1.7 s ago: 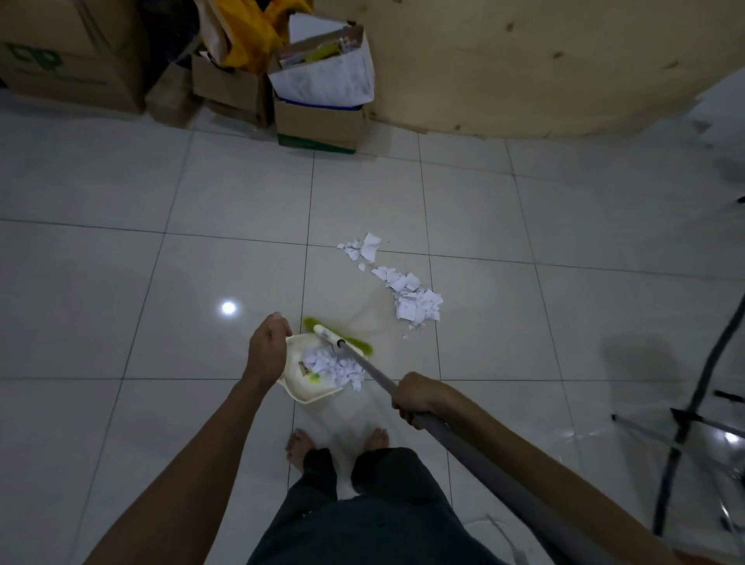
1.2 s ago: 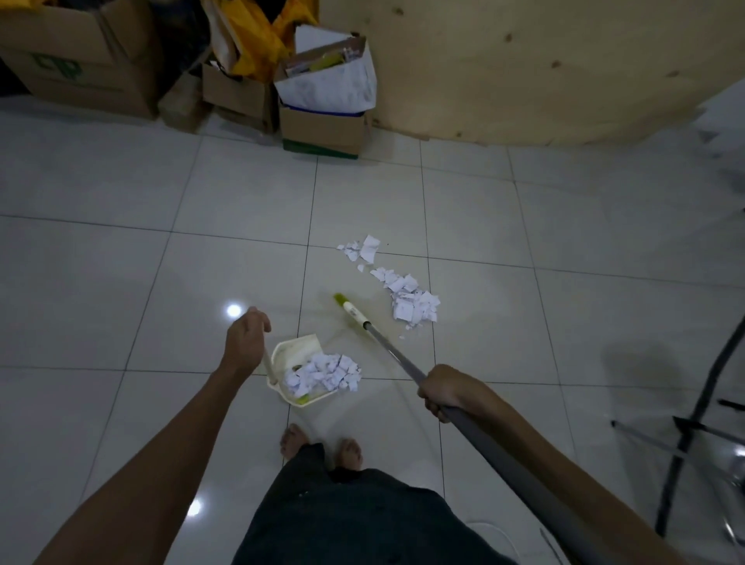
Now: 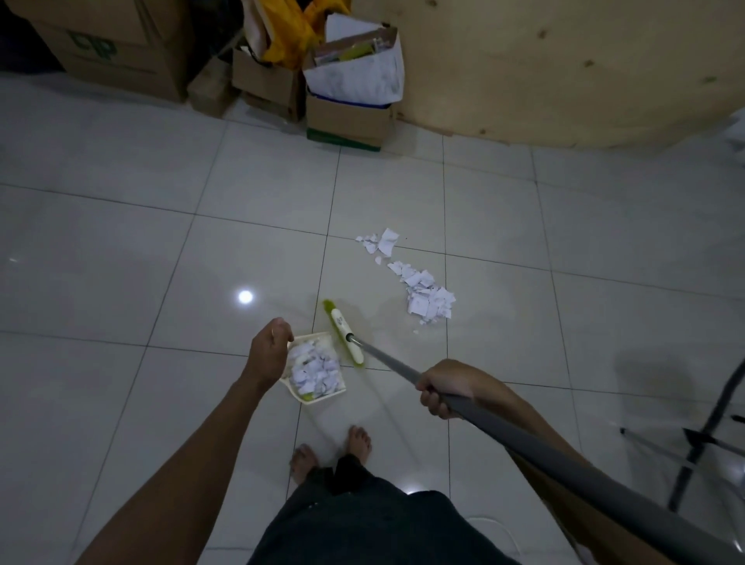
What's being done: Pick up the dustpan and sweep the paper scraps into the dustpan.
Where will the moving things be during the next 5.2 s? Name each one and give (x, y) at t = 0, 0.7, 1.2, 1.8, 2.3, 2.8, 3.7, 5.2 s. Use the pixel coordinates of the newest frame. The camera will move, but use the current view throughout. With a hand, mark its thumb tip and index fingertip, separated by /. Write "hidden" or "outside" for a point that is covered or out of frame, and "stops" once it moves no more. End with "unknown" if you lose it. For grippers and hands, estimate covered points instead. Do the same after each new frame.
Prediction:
cream long-handled dustpan: (311, 368) (312, 387) (317, 387) (356, 299) (364, 257) (361, 247) (361, 250) (361, 274)
green broom with gray handle: (390, 362) (364, 395) (400, 369) (438, 255) (440, 199) (421, 225) (413, 220) (410, 254)
heap of small white paper scraps: (314, 372) (312, 390) (318, 393) (356, 305) (365, 262) (362, 251) (362, 254) (361, 277)
small cluster of white paper scraps: (381, 243) (381, 243) (381, 243) (381, 243) (381, 243) (377, 248) (359, 281) (335, 309)
left hand: (280, 326)/(289, 341) (281, 342)/(291, 355) (249, 326)/(273, 341) (293, 242)/(313, 259) (308, 208)/(325, 225) (315, 203)/(329, 222) (310, 208)/(322, 226) (317, 225)/(324, 246)
right hand: (424, 388)/(422, 390) (390, 430)/(388, 437) (433, 408)/(431, 409) (468, 283)/(468, 282) (455, 227)/(459, 223) (448, 248)/(445, 247) (433, 242)/(438, 243) (439, 262)/(441, 261)

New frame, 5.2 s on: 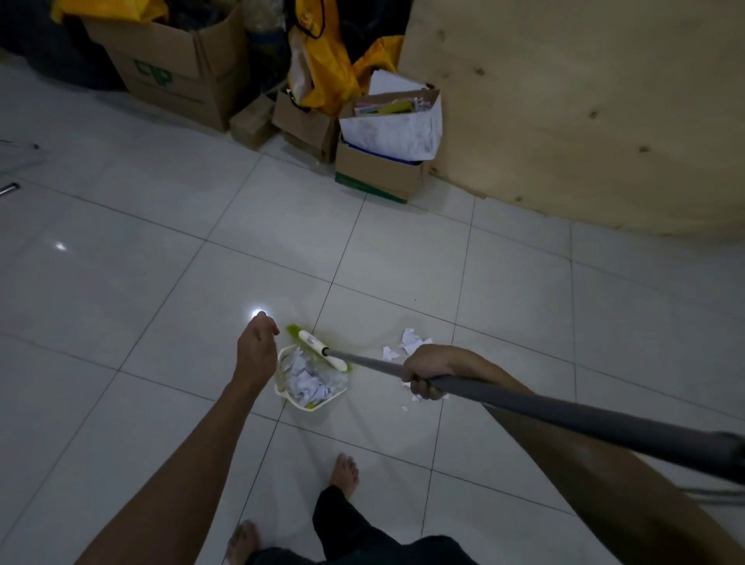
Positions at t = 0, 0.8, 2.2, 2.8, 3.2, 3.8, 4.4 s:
cream long-handled dustpan: (309, 379) (303, 397) (277, 392) (278, 382) (266, 389) (238, 394) (125, 436)
green broom with gray handle: (375, 363) (373, 419) (355, 413) (348, 392) (347, 391) (328, 419) (235, 474)
heap of small white paper scraps: (307, 383) (304, 404) (280, 396) (281, 386) (273, 389) (240, 395) (129, 433)
small cluster of white paper scraps: (319, 369) (312, 378) (305, 372) (300, 374) (292, 375) (283, 352) (238, 338)
left hand: (262, 317)/(276, 334) (266, 341)/(279, 356) (227, 338)/(251, 351) (243, 363)/(246, 364) (254, 408)/(263, 393) (184, 472)/(184, 478) (62, 549)/outside
right hand: (409, 381)/(410, 383) (401, 452)/(399, 455) (393, 472)/(388, 470) (369, 441)/(374, 437) (371, 440)/(376, 436) (352, 479)/(359, 492) (264, 544)/outside

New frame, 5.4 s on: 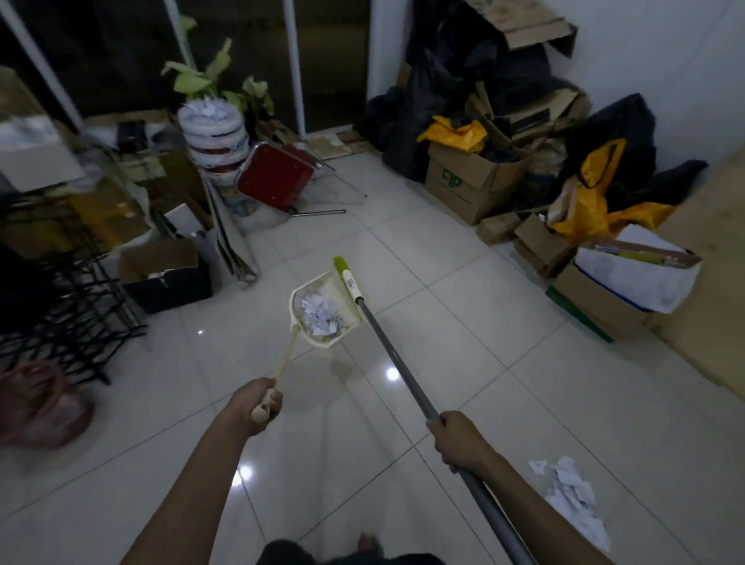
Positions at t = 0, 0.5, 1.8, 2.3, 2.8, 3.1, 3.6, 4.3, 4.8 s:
cream long-handled dustpan: (320, 313) (195, 318) outside outside outside outside outside outside outside
green broom with gray handle: (402, 368) (297, 357) outside outside outside outside outside outside outside
heap of small white paper scraps: (319, 313) (233, 314) outside outside outside outside (11, 412) (19, 416) (19, 416)
small cluster of white paper scraps: (324, 311) (237, 310) outside outside outside (0, 402) (19, 413) stops
left hand: (275, 385)/(278, 387) (151, 416)/(153, 422) outside outside outside outside outside outside outside
right hand: (429, 421)/(432, 437) (335, 408)/(344, 424) (68, 415)/(78, 427) outside outside outside outside outside outside

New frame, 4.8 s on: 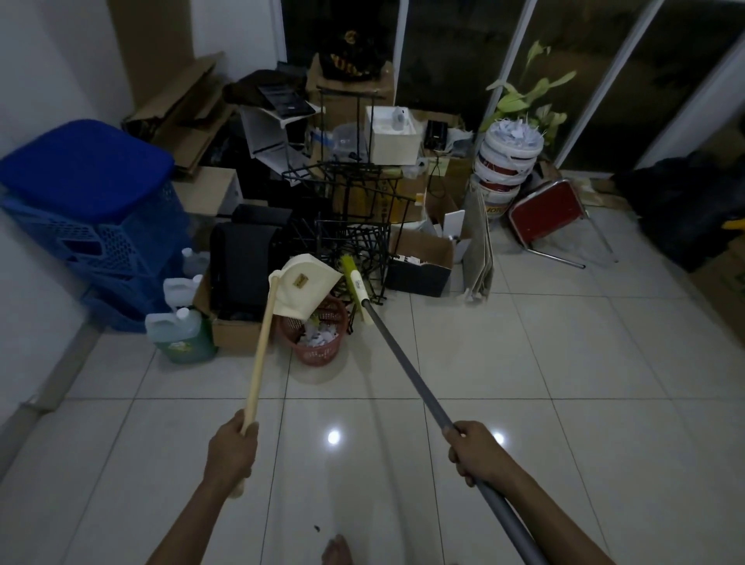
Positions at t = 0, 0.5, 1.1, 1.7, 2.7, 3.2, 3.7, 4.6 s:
cream long-handled dustpan: (299, 289) (353, 280) (533, 315) (696, 373) outside outside outside outside
green broom with gray handle: (409, 369) (482, 385) (653, 459) outside outside outside outside outside
left hand: (254, 424)/(255, 421) (296, 422)/(301, 416) (447, 431)/(451, 440) (585, 436)/(586, 435) outside unknown
right hand: (444, 427)/(441, 439) (529, 458)/(523, 471) (703, 554)/outside outside outside outside outside outside

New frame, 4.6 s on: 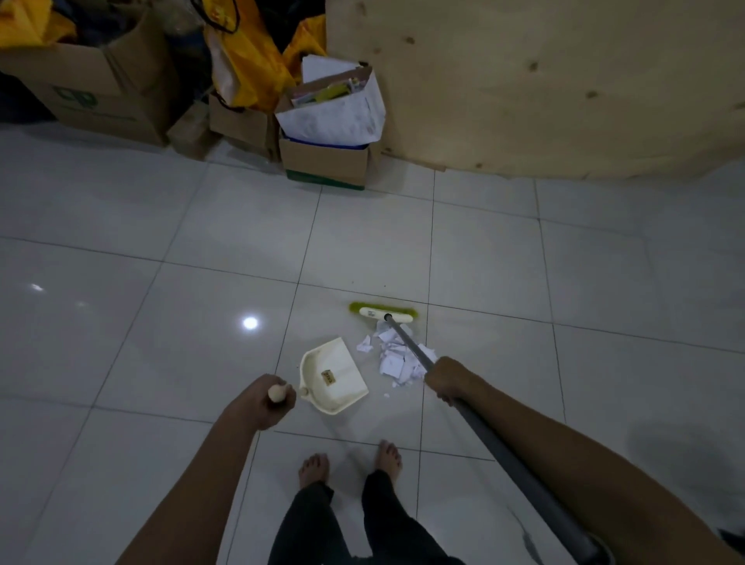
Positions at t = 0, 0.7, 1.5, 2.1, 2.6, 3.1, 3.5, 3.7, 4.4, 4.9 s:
cream long-handled dustpan: (329, 377) (345, 383) (322, 384) (302, 383) (294, 389) (297, 385) (299, 387) (300, 389) (300, 395) (298, 396)
green broom with gray handle: (414, 348) (432, 337) (439, 338) (407, 378) (387, 378) (373, 358) (400, 404) (413, 412) (412, 421) (390, 414)
large pile of white paper scraps: (399, 354) (399, 354) (399, 354) (362, 365) (337, 382) (345, 376) (349, 385) (348, 391) (344, 391) (321, 393)
left hand: (284, 390)/(284, 384) (270, 336)/(281, 346) (274, 335)/(295, 333) (270, 330)/(291, 324) (260, 335)/(281, 339) (258, 332)/(278, 329) (265, 334)/(284, 329) (270, 334)/(290, 334) (278, 337)/(299, 338) (271, 340)/(286, 343)
right hand: (430, 377)/(437, 380) (454, 366)/(463, 373) (476, 380)/(479, 381) (428, 413)/(428, 416) (415, 425)/(419, 435) (396, 404)/(399, 404) (438, 452)/(440, 442) (455, 464)/(461, 464) (428, 455)/(425, 453) (420, 450)/(420, 450)

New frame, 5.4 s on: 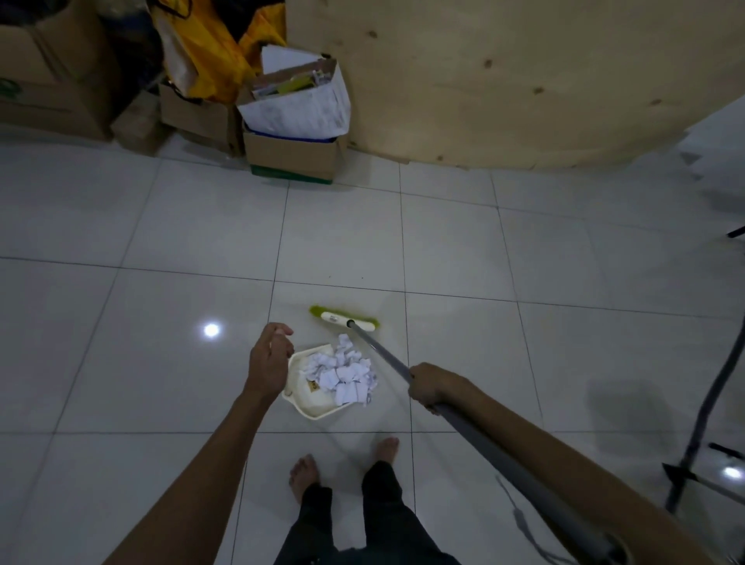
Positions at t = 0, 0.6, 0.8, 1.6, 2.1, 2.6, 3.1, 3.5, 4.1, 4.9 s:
cream long-handled dustpan: (315, 383) (318, 391) (315, 394) (311, 405) (296, 410) (290, 415) (282, 420) (282, 423) (274, 432) (225, 453)
green broom with gray handle: (388, 356) (409, 385) (428, 383) (384, 407) (414, 391) (358, 414) (385, 409) (377, 438) (368, 438) (319, 393)
large pile of white paper scraps: (341, 374) (345, 388) (344, 392) (316, 402) (305, 405) (299, 409) (291, 415) (289, 417) (279, 428) (236, 446)
left hand: (277, 335)/(291, 337) (291, 341)/(305, 344) (292, 343)/(303, 349) (301, 346)/(310, 356) (277, 343)/(287, 352) (255, 357)/(268, 363) (243, 370)/(260, 376) (247, 376)/(263, 381) (239, 384)/(255, 386) (127, 442)/(138, 433)
right hand: (419, 396)/(420, 395) (445, 425)/(446, 431) (456, 424)/(456, 431) (407, 425)/(415, 427) (451, 424)/(452, 427) (378, 447)/(377, 452) (429, 443)/(430, 447) (391, 482)/(387, 488) (413, 464)/(417, 467) (365, 419)/(366, 424)

